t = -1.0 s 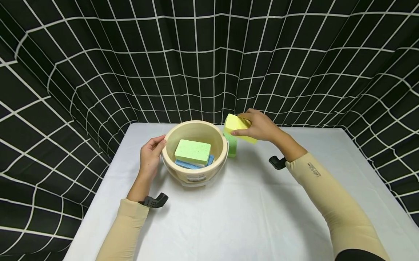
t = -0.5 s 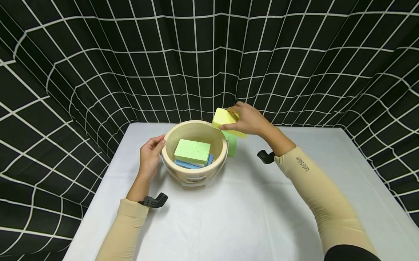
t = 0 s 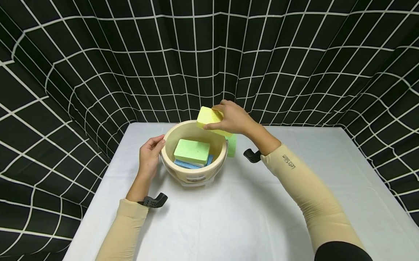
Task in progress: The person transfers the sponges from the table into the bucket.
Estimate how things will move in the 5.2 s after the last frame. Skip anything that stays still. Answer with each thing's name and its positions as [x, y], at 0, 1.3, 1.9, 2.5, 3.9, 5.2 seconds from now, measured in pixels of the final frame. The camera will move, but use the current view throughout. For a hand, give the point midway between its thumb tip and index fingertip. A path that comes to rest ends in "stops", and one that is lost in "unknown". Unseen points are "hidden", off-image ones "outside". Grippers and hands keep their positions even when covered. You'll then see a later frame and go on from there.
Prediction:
yellow sponge: [213, 121] [189, 142] [188, 149] stops
right hand: [212, 119] [187, 140] [188, 146] [189, 134] [224, 109] [232, 134]

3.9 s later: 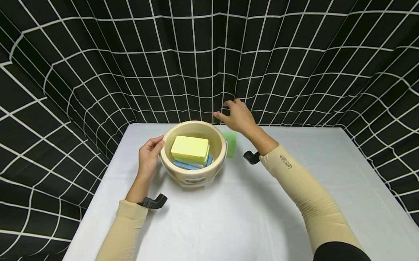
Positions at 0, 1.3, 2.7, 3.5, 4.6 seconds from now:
green sponge: [230, 144] [230, 144] [235, 131] [231, 118] [208, 119]
right hand: [223, 109] [231, 134] [238, 125] [237, 114] [213, 119]

